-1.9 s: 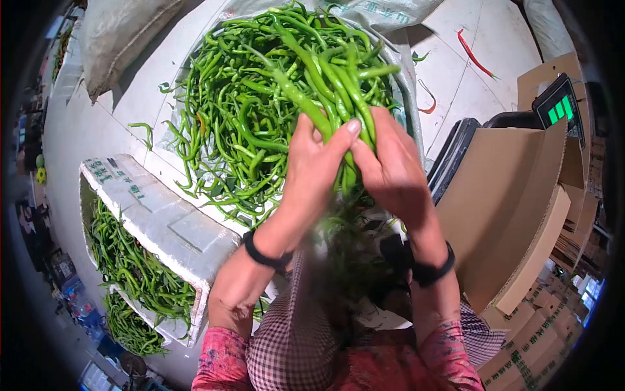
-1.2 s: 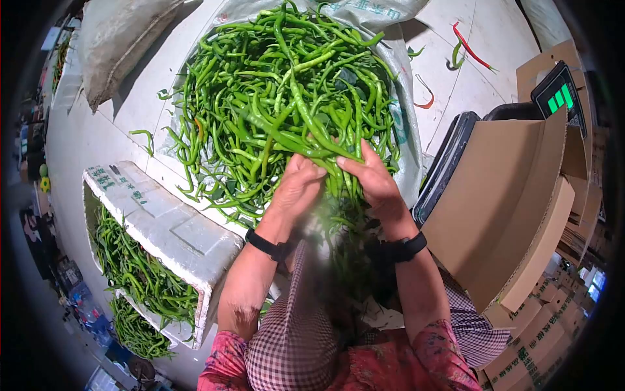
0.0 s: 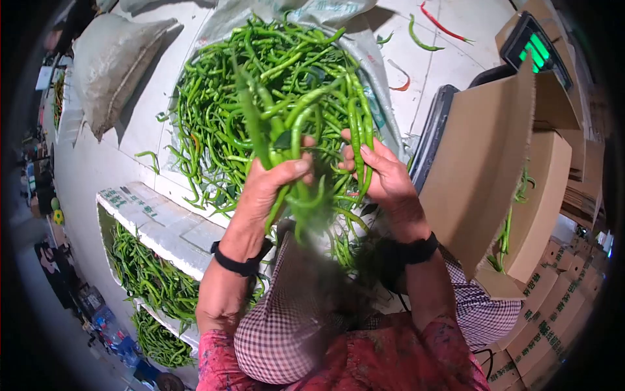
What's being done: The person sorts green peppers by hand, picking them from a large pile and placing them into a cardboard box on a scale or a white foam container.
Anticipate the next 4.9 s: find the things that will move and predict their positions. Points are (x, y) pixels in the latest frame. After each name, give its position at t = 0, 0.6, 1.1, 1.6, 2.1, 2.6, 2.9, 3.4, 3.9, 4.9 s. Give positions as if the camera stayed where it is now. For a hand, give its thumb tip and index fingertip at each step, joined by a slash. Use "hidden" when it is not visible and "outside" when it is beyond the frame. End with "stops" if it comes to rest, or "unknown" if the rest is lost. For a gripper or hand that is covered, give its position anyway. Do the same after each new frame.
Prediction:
bunch of long green peppers: (285, 147) outside outside outside (375, 336) (376, 316) (378, 326) (383, 323) (315, 312) (363, 349)
small bunch of green peppers: (359, 137) (448, 226) (468, 329) (569, 281) hidden hidden hidden hidden hidden hidden
small bunch of green peppers: hidden hidden hidden hidden hidden (450, 320) (465, 314) (426, 314) (439, 337) (543, 267)
left hand: (307, 162)/(308, 143) outside/(218, 295) outside outside/(391, 351) (390, 353)/(401, 308) (393, 325)/(406, 298) (388, 332)/(408, 303) (391, 331)/(409, 303) (333, 311)/(339, 280) (387, 364)/(398, 328)
right hand: (366, 146)/(346, 134) (457, 240)/(422, 217) (474, 346)/(433, 321) (572, 294)/(572, 249) (403, 351)/(403, 326) (437, 334)/(421, 317) (449, 326)/(445, 311) (394, 337)/(426, 291) (445, 348)/(430, 320) (566, 270)/(568, 230)

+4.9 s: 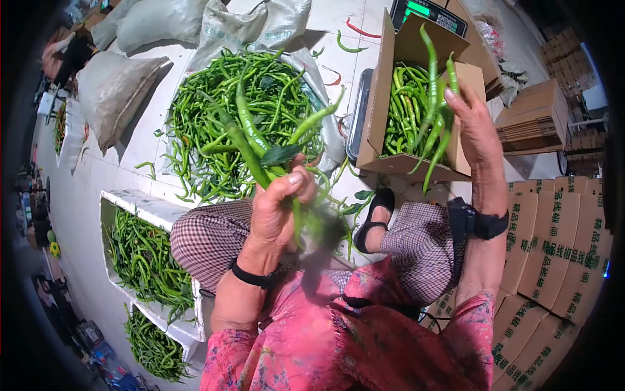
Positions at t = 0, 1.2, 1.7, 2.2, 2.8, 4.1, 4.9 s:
bunch of long green peppers: (273, 161) (345, 167) (360, 182) (389, 180) (416, 196) (504, 119) (412, 83)
left hand: (296, 176)/(302, 156) (348, 207)/(327, 158) (249, 164)/(255, 143) (312, 183)/(323, 171) (351, 227)/(350, 222) (344, 232)/(352, 201) (245, 159)/(248, 156)
right hand: (450, 92)/(447, 81) (330, 174)/(333, 165) (365, 157)/(348, 145) (403, 167)/(381, 137) (446, 200)/(428, 153) (534, 91)/(510, 62) (418, 116)/(414, 101)

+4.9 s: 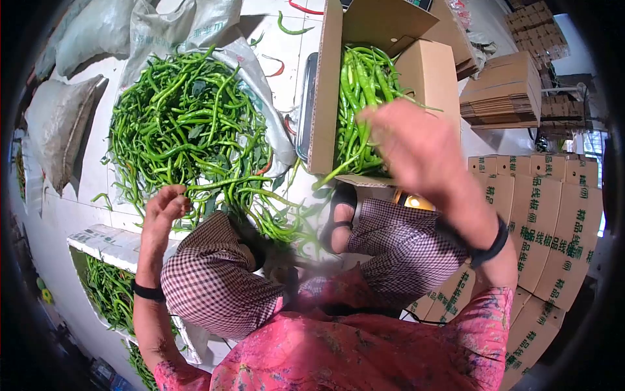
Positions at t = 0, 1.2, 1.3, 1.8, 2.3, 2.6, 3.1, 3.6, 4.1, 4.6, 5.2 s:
bunch of slender green peppers: hidden hidden hidden hidden hidden hidden hidden (251, 146) (247, 128) (255, 182) (277, 172)
few thin green peppers: hidden hidden hidden hidden hidden hidden (229, 174) (205, 178) (184, 176) (253, 199) hidden
left hand: (181, 198)/(184, 192) (210, 215)/(214, 216) (212, 213)/(216, 215) (223, 217)/(226, 214) (174, 192)/(175, 190) (199, 196)/(197, 185) (225, 191)/(221, 183) (215, 186)/(213, 185) (194, 176)/(194, 167) (260, 202)/(260, 188) (269, 218)/(275, 206)
right hand: (376, 142)/(370, 120) (392, 120)/(407, 120) (381, 106)/(398, 104) (375, 146)/(372, 146) (288, 259)/(276, 245) (266, 215)/(268, 207) (274, 228)/(276, 223) (244, 152)/(252, 149) (241, 126)/(244, 128) (246, 179)/(255, 177) (271, 148)/(269, 152)

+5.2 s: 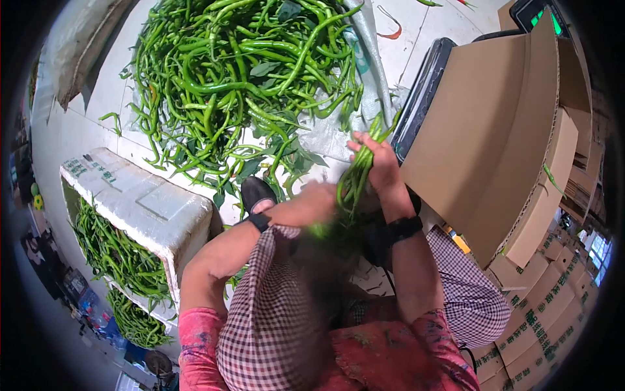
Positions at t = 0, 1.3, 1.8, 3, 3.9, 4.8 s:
bunch of slender green peppers: (361, 164) (383, 187) (385, 192) (380, 194) (368, 192) (382, 191)
left hand: (326, 212)/(337, 198) (328, 201)/(325, 191) (339, 200)/(340, 191) (328, 229)/(330, 221) (368, 226)/(367, 186) (365, 225)/(380, 199)
right hand: (367, 132)/(357, 133) (374, 170)/(369, 174) (377, 171)/(372, 175) (388, 166)/(372, 152) (375, 150)/(364, 131) (397, 194)/(377, 130)

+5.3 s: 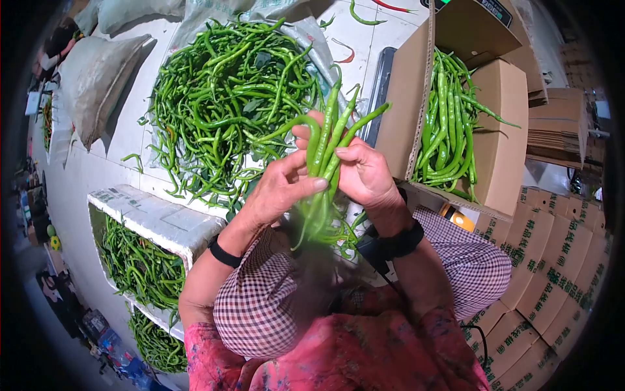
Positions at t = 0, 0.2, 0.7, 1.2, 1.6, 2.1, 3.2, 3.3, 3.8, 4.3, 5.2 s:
bunch of slender green peppers: (325, 156) (327, 157) (335, 155) (327, 171) (300, 192) (340, 203) (483, 77) (475, 81) (459, 81) (455, 88) hidden
single green pepper: hidden hidden hidden hidden (270, 165) (88, 190) hidden hidden hidden hidden hidden
left hand: (325, 184)/(326, 158) (327, 188)/(327, 161) (332, 199)/(327, 173) (293, 174)/(298, 142) (240, 142)/(240, 137) (57, 209)/(55, 201) (229, 207)/(229, 194) (231, 206)/(232, 194) (256, 215)/(258, 204) (257, 211)/(257, 201) (207, 140)/(187, 144)
right hand: (342, 151)/(312, 115) (344, 152)/(312, 114) (343, 153)/(317, 118) (313, 177)/(303, 145) (296, 220)/(276, 162) (330, 204)/(300, 173) (483, 71)/(479, 61) (472, 89)/(470, 86) (461, 85)/(464, 77) (443, 100)/(462, 64) (316, 271)/(303, 249)

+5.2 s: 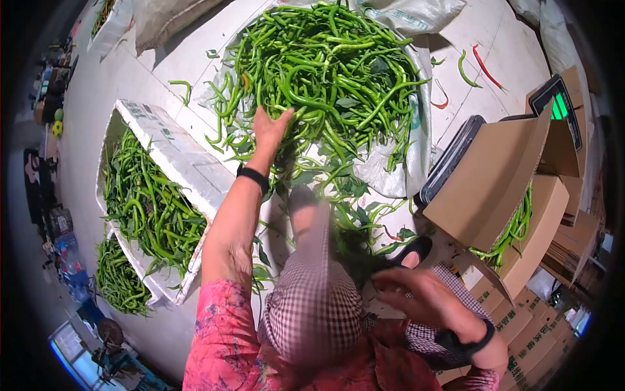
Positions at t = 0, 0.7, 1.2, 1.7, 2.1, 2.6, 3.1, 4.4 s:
large handful of curly green peppers: (291, 109) (297, 103) (301, 105) (313, 116) (325, 109) (351, 138) (366, 135) (367, 116)
left hand: (288, 111)/(262, 103) (304, 97)/(277, 99) (301, 103)/(289, 98) (315, 113)/(315, 107) (337, 138)/(337, 117) (323, 140)/(317, 133) (349, 136)/(343, 120) (370, 129)/(362, 116)
right hand: (385, 299)/(379, 275) (341, 199)/(344, 196) (348, 226)/(343, 224) (333, 118)/(344, 105) (363, 108)/(359, 95) (384, 158)/(388, 148) (381, 150)/(381, 133) (369, 135)/(370, 122)

